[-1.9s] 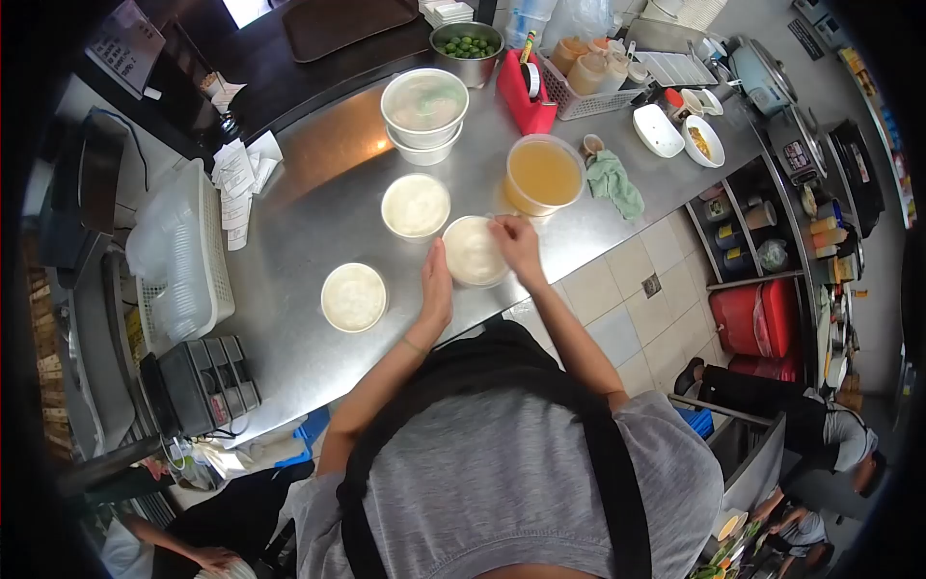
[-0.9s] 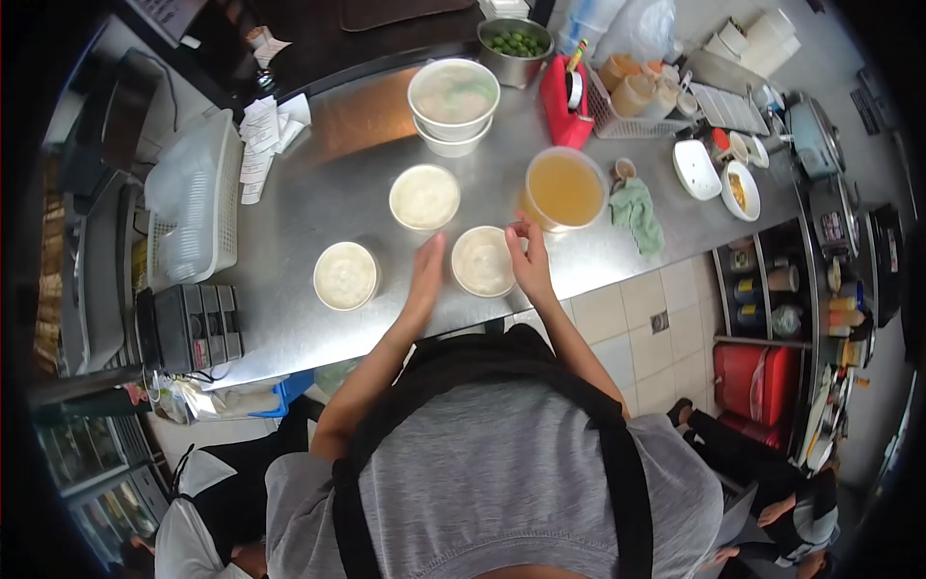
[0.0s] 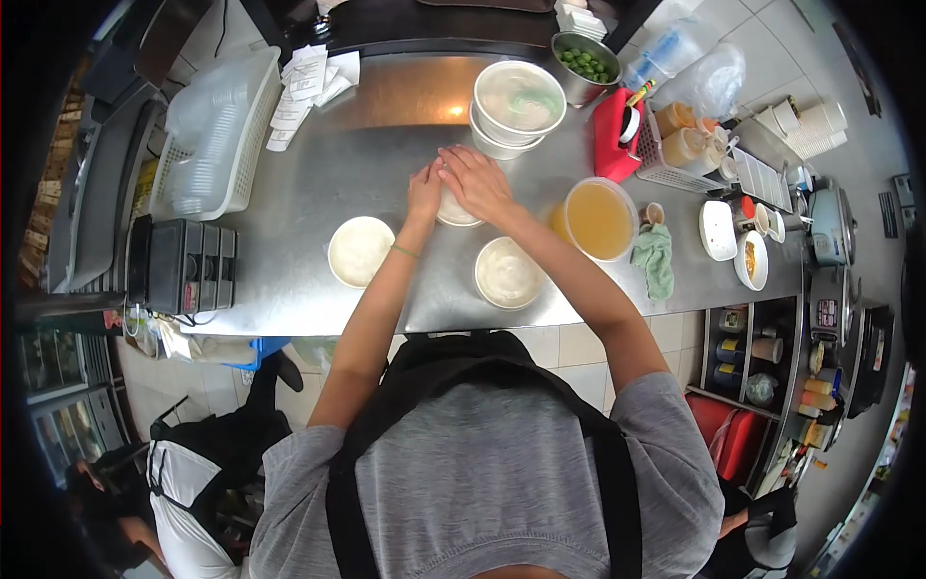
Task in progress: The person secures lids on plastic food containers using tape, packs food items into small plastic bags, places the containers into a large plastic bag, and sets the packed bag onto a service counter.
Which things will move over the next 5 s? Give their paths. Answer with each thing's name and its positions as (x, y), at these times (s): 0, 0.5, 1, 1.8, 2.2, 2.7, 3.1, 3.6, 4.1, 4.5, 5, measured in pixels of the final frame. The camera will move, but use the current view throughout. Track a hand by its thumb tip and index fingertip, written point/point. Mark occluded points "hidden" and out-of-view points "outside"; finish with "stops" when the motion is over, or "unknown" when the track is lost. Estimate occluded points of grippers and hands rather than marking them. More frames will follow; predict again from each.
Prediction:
round translucent plastic lid: hidden hidden hidden hidden hidden hidden (237, 82) (341, 129) (613, 207) (605, 221) (615, 230)
left hand: (435, 157)/(441, 161) (419, 157)/(407, 141) (348, 214)/(353, 215) (490, 210)/(468, 149) (429, 148)/(407, 119) (237, 88)/(225, 84) (238, 90)/(227, 85) (240, 23)/(252, 5) (596, 148)/(599, 131) (606, 203)/(610, 172) (617, 220)/(607, 186)
right hand: (445, 172)/(445, 147) (452, 154)/(454, 131) (340, 244)/(351, 198) (497, 296)/(509, 211) (554, 173)/(544, 124) (245, 91)/(242, 91) (252, 75)/(257, 77) (352, 109)/(355, 88) (660, 206)/(657, 196) (632, 208)/(654, 191) (629, 212)/(636, 182)

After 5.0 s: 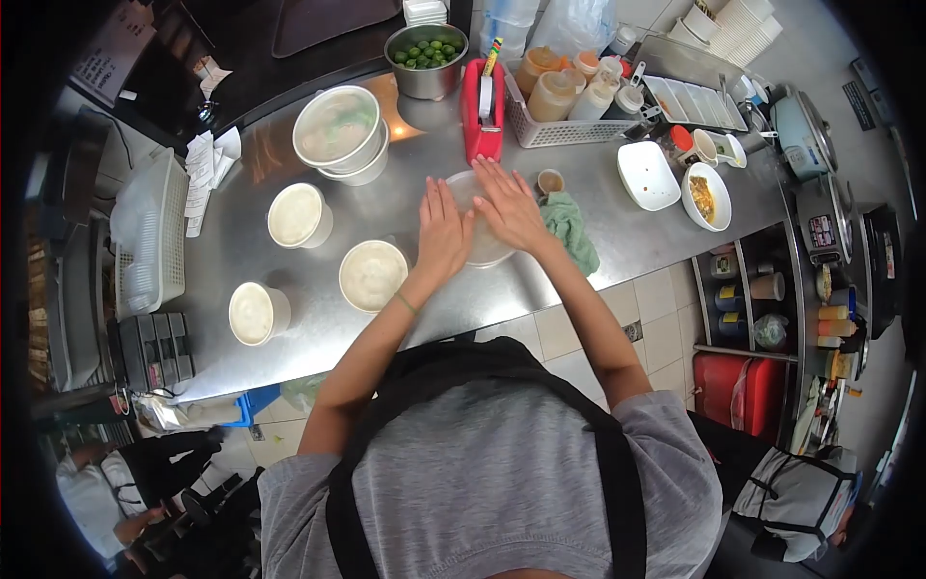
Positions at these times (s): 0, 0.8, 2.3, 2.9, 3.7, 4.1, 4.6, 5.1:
left hand: (470, 209)/(446, 176) (493, 125)/(492, 132) (405, 166)/(415, 163) (490, 143)/(485, 144) (278, 208)/(274, 204) (273, 210)/(261, 192) (452, 131)/(460, 142) (486, 118)/(487, 133)
right hand: (479, 195)/(483, 158) (517, 264)/(538, 255) (492, 120)/(502, 115) (509, 264)/(523, 257) (317, 219)/(318, 220) (340, 213)/(338, 211) (490, 117)/(510, 107) (509, 215)/(531, 201)

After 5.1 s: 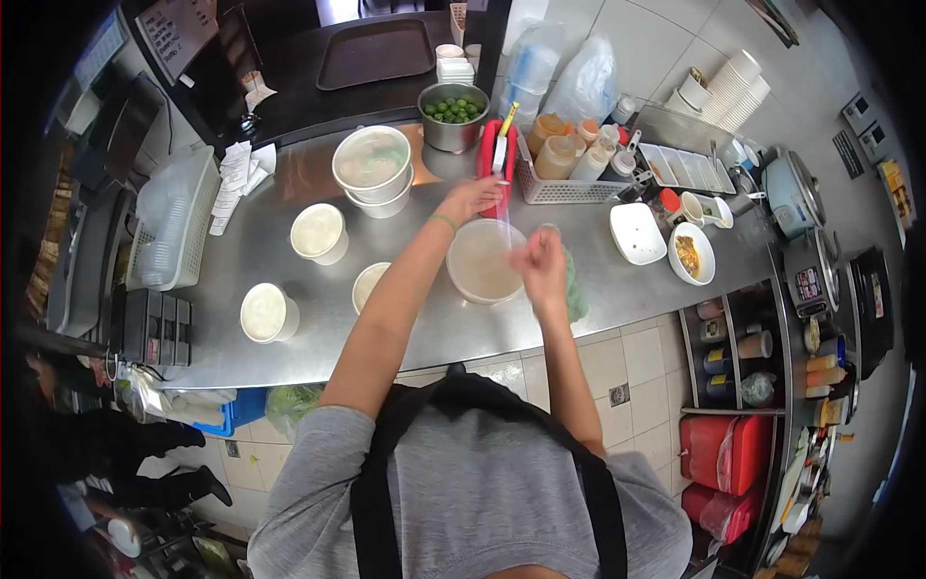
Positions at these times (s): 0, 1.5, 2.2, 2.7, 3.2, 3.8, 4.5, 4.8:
small white lidded paper cup: (265, 311) (265, 285) (273, 269) stops
left hand: (498, 171)/(498, 185) (285, 314)/(271, 293) (477, 210)/(478, 215) (490, 179)/(493, 190) (507, 183)/(504, 185) (482, 225)/(482, 223) (463, 257)/(464, 256) (468, 254)/(445, 250)
right hand: (510, 250)/(530, 239) (278, 307)/(298, 264) (548, 245)/(523, 241) (504, 168)/(507, 174) (505, 297)/(507, 295) (499, 302)/(500, 309) (541, 264)/(530, 255) (530, 205)/(532, 214)

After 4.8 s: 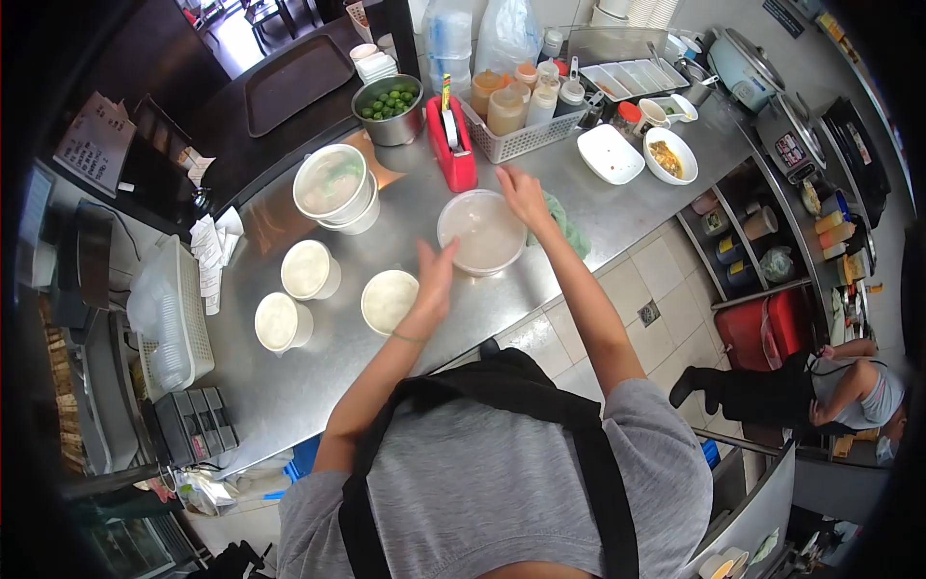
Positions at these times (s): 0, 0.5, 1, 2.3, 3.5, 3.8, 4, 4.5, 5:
yellow and black utility knife: (446, 93) (446, 93) (446, 93) (422, 30) (402, 193) stops
roll of tape: (450, 127) (450, 127) (450, 127) (451, 130) (249, 189) (249, 387) (270, 380) (262, 494) (378, 518)
black tape spool core: hidden hidden hidden hidden (210, 215) (235, 412) (260, 398) (255, 382) (255, 382)
left hand: (457, 234)/(433, 238) (444, 144)/(467, 164) (463, 145)/(467, 151) (428, 38)/(420, 42) (155, 240)/(146, 228) (215, 425)/(211, 424) (250, 413)/(252, 414) (243, 532)/(233, 514) (377, 569)/(379, 569)
right hand: (497, 165)/(503, 172) (461, 142)/(462, 145) (523, 238)/(521, 235) (484, 77)/(487, 62) (194, 206)/(175, 181) (284, 453)/(237, 443) (347, 450)/(318, 448) (349, 405)/(342, 403) outside

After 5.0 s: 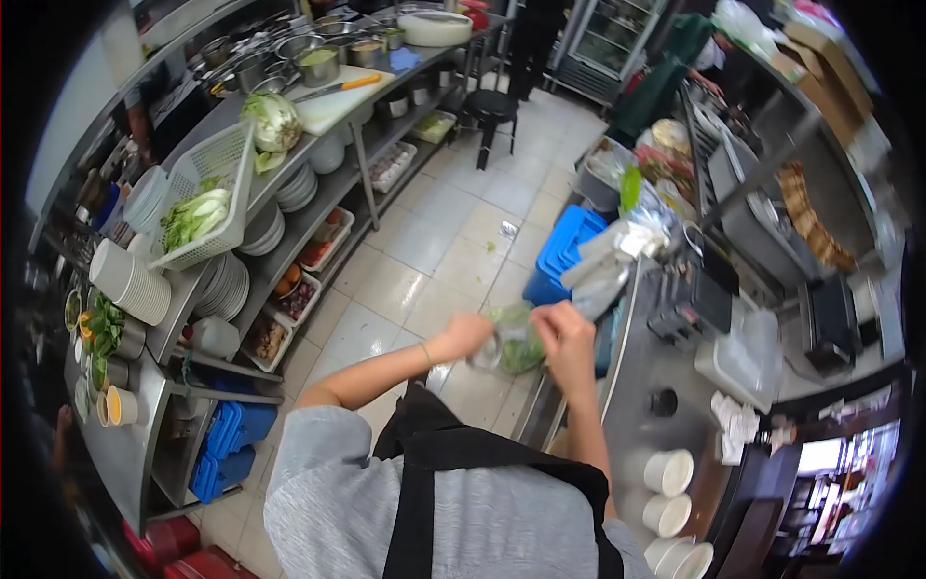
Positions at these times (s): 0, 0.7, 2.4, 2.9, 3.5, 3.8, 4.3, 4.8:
small white lidded paper cup: (607, 559) (607, 559) (607, 559) (607, 559) (607, 559) (614, 561) (623, 548) (623, 548)
roll of tape: (488, 347) (434, 224) hidden hidden hidden hidden hidden hidden
left hand: (480, 332)/(476, 330) (436, 171)/(437, 173) (536, 258)/(531, 261) (551, 367)/(510, 385) (628, 526)/(622, 532) (636, 549)/(628, 553) (668, 537)/(662, 530) (694, 541)/(689, 543)
right hand: (539, 315)/(541, 313) (455, 176)/(446, 178) (478, 250)/(487, 275) (472, 373)/(472, 390) (536, 568)/(556, 557) outside outside outside/(684, 572)

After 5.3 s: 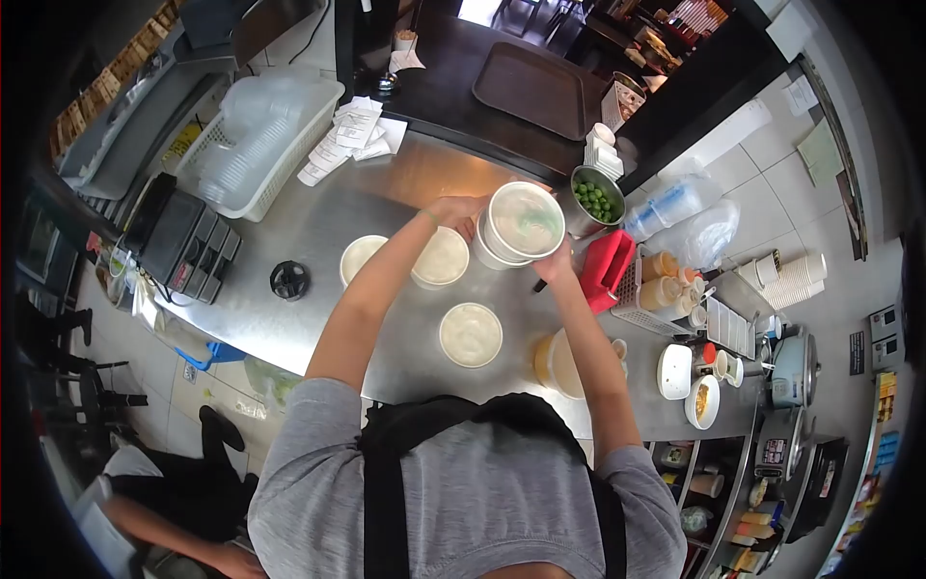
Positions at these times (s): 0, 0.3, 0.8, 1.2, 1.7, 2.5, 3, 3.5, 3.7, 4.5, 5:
stack of two large white lidded bowls: (522, 223) (521, 204) stops
clear plastic bag of pale food: hidden (586, 17) (586, 17) (586, 17) (501, 84) (486, 67) (713, 321) (648, 529) (627, 517) hidden hidden
green cloth: (613, 394) (613, 394) (613, 394) (613, 394) (613, 394) (613, 394) (613, 394) (613, 394) (613, 394) (610, 384) (653, 404)
left hand: (494, 192)/(483, 219) (413, 176)/(409, 155) (365, 188)/(362, 187) (356, 202)/(351, 165) (469, 89)/(457, 114) (474, 43)/(479, 45) (709, 227)/(714, 230) (671, 421)/(672, 419) (683, 398)/(685, 393) (623, 397)/(621, 394) (645, 373)/(656, 353)
right hand: (565, 223)/(537, 212) (534, 255)/(526, 251) (558, 240)/(559, 230) (648, 323)/(651, 304) (684, 362)/(689, 343) (690, 389)/(690, 377) (706, 430)/(684, 361) (633, 520)/(631, 515) (614, 506)/(612, 504) (579, 442)/(573, 440) (677, 400)/(664, 387)

